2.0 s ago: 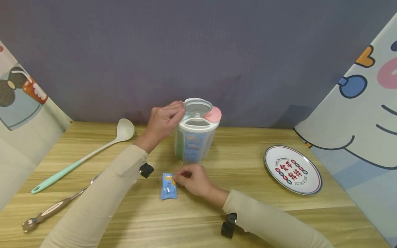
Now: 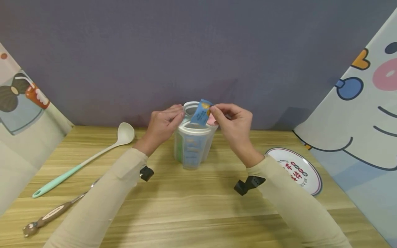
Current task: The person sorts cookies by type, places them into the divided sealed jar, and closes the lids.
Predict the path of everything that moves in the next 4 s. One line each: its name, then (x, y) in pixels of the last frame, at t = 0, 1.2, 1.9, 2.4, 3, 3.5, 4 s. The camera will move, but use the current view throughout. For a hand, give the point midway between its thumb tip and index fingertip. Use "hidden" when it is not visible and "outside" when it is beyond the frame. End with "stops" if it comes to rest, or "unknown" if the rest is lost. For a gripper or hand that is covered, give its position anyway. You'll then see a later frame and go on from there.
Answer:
grey flip lid of the divided jar: (194, 110) (194, 110) (194, 110) (197, 112) (197, 119) (197, 122) (196, 124)
right hand: (214, 108) (211, 118) (215, 106) (211, 110) (213, 121) (214, 125) (211, 123)

